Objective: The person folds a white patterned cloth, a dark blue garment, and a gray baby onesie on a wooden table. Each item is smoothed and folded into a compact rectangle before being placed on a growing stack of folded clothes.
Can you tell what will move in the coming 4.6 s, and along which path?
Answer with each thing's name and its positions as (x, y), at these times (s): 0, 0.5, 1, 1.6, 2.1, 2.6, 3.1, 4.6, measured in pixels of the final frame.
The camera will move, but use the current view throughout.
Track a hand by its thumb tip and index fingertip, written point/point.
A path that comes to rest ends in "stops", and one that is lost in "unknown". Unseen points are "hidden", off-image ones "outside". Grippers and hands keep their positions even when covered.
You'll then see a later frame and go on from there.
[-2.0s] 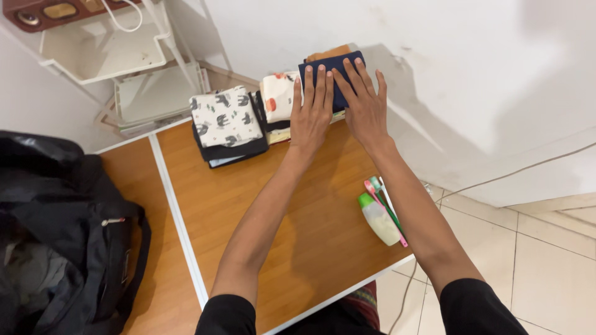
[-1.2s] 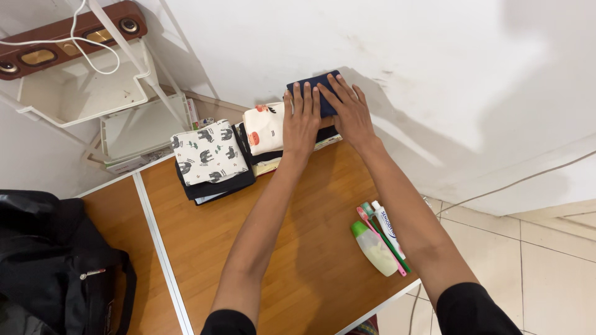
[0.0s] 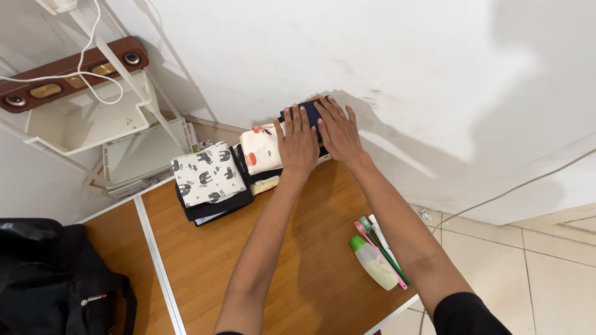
left hand: (313, 129)/(300, 108) (311, 133)/(300, 113) (299, 183)/(292, 165) (272, 265)/(265, 252) (271, 272)/(261, 254) (253, 273)/(246, 260) (184, 298)/(170, 288) outside
right hand: (322, 120)/(318, 104) (320, 127)/(316, 110) (306, 179)/(301, 160) (279, 257)/(277, 246) (272, 267)/(272, 250) (262, 263)/(261, 249) (189, 287)/(183, 274) outside

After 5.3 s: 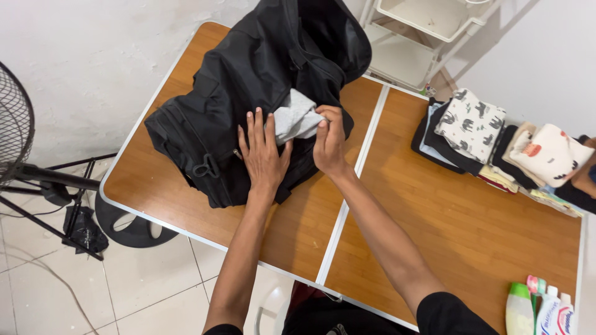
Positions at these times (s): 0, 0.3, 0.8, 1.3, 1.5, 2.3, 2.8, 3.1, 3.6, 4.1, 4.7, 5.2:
gray baby onesie with sneaker print: (296, 116) (315, 118) (368, 157) (401, 206) (392, 222) (449, 226) (412, 233) (396, 233) (396, 229) (413, 225) (402, 223) (403, 223)
left hand: (288, 140)/(269, 115) (303, 146)/(300, 129) (376, 183)/(369, 167) (391, 184)/(389, 180) (401, 189)/(401, 186) (425, 209)/(423, 210) (376, 179)/(375, 176) (347, 177)/(349, 174) (406, 218)/(400, 213) (412, 233)/(414, 208) (381, 229)/(383, 201) (417, 237)/(417, 211)
right hand: (323, 120)/(319, 115) (358, 131)/(355, 125) (418, 168)/(410, 161) (439, 210)/(428, 211) (415, 225)/(413, 223) (477, 236)/(485, 239) (447, 274)/(454, 282) (416, 283)/(433, 290) (440, 248)/(440, 240) (474, 253)/(485, 228) (481, 259)/(483, 260) (455, 267)/(468, 256)

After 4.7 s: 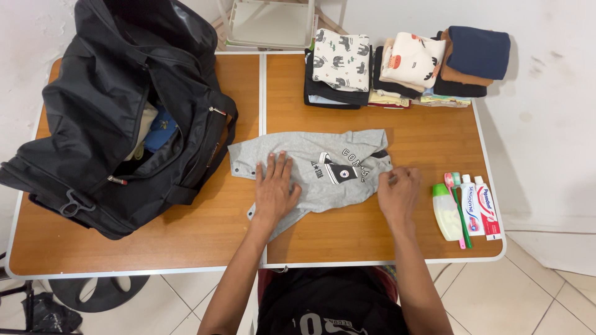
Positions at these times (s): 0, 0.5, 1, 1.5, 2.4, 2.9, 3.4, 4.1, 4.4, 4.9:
gray baby onesie with sneaker print: (312, 172) (314, 172) (318, 169) (317, 169) (318, 175) (316, 173) (317, 173) (322, 182) (324, 181) (328, 177)
left hand: (295, 185)/(287, 159) (328, 179)/(320, 156) (333, 176)/(323, 147) (303, 174)/(301, 158) (293, 194)/(287, 168) (294, 193)/(286, 167) (295, 195)/(288, 167) (266, 179)/(255, 162) (264, 178)/(246, 163) (259, 165)/(248, 159)
right hand: (387, 174)/(391, 175) (370, 191)/(376, 177) (385, 205)/(399, 215) (366, 175)/(367, 172) (372, 175)/(369, 156) (369, 147)/(374, 127) (362, 140)/(374, 114) (367, 153)/(369, 130) (365, 150)/(367, 124) (368, 149)/(373, 125)

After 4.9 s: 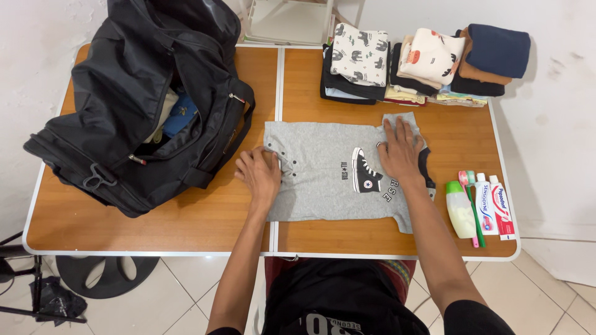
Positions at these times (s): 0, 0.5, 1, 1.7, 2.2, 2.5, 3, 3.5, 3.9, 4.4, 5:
left hand: (274, 156)/(264, 149) (266, 156)/(262, 155) (259, 162)/(255, 160) (307, 170)/(301, 149) (307, 171)/(301, 151) (302, 173)/(302, 155) (337, 189)/(331, 165) (336, 190)/(330, 165) (333, 187)/(328, 162) (329, 180)/(323, 156) (330, 184)/(334, 167)
right hand: (383, 145)/(388, 121) (328, 171)/(326, 154) (322, 180)/(323, 157) (312, 169)/(308, 148) (360, 165)/(365, 144) (364, 172)/(370, 153) (344, 196)/(345, 173) (370, 198)/(374, 174) (377, 194)/(378, 171) (371, 188)/(375, 165) (392, 189)/(388, 180)

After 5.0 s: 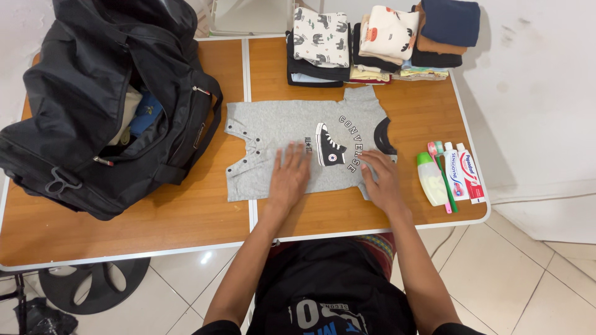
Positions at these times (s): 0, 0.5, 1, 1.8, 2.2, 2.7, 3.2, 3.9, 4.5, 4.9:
left hand: (305, 168)/(307, 151) (352, 190)/(354, 173) (361, 197)/(363, 185) (364, 185)/(366, 178) (364, 181)/(365, 176) (361, 174)/(362, 163) (360, 172)/(360, 159) (361, 174)/(358, 160) (355, 174)/(346, 150) (355, 174)/(346, 150)
right hand: (364, 165)/(359, 157) (370, 187)/(372, 175) (366, 202)/(374, 186) (366, 199)/(375, 176) (383, 183)/(383, 175) (384, 167)/(390, 157) (380, 160)/(389, 151) (365, 175)/(363, 161) (363, 180)/(363, 158) (367, 179)/(365, 160)

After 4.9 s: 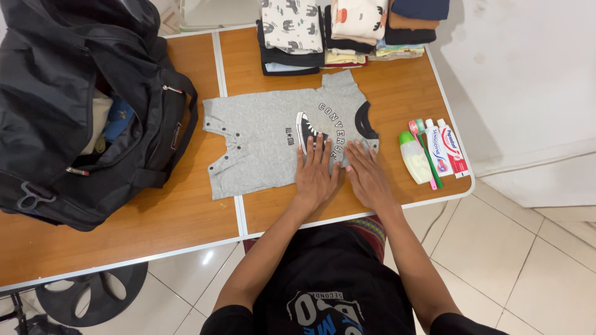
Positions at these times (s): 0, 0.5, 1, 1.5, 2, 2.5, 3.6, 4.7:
left hand: (338, 163)/(327, 139) (336, 164)/(327, 139) (341, 168)/(326, 139) (338, 175)/(339, 166) (337, 176)/(338, 166) (340, 175)/(341, 164) (340, 178)/(345, 160) (336, 111)/(330, 101)
right hand: (349, 167)/(346, 148) (345, 175)/(342, 153) (351, 176)/(353, 155) (356, 171)/(355, 157) (357, 170)/(357, 165) (355, 172)/(353, 156) (357, 169)/(356, 158) (353, 99)/(359, 81)

